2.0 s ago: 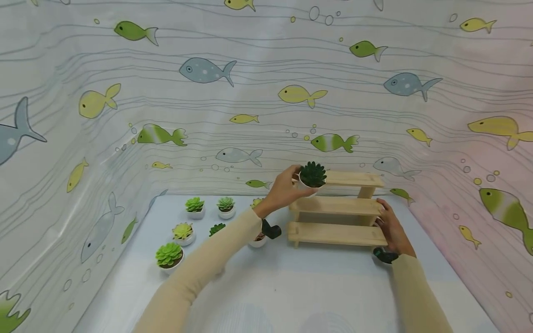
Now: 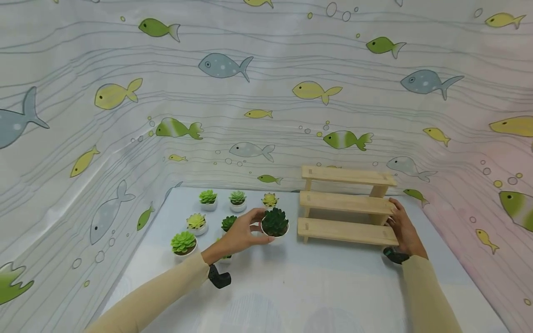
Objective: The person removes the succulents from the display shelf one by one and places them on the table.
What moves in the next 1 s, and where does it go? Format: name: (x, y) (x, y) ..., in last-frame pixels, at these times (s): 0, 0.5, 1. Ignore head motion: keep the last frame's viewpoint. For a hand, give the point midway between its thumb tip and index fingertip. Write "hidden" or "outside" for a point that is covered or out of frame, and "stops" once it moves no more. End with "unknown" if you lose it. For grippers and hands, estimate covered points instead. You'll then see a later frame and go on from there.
dark green succulent in white pot: (275, 224) (270, 241) (270, 250)
left hand: (266, 225) (261, 241) (262, 251)

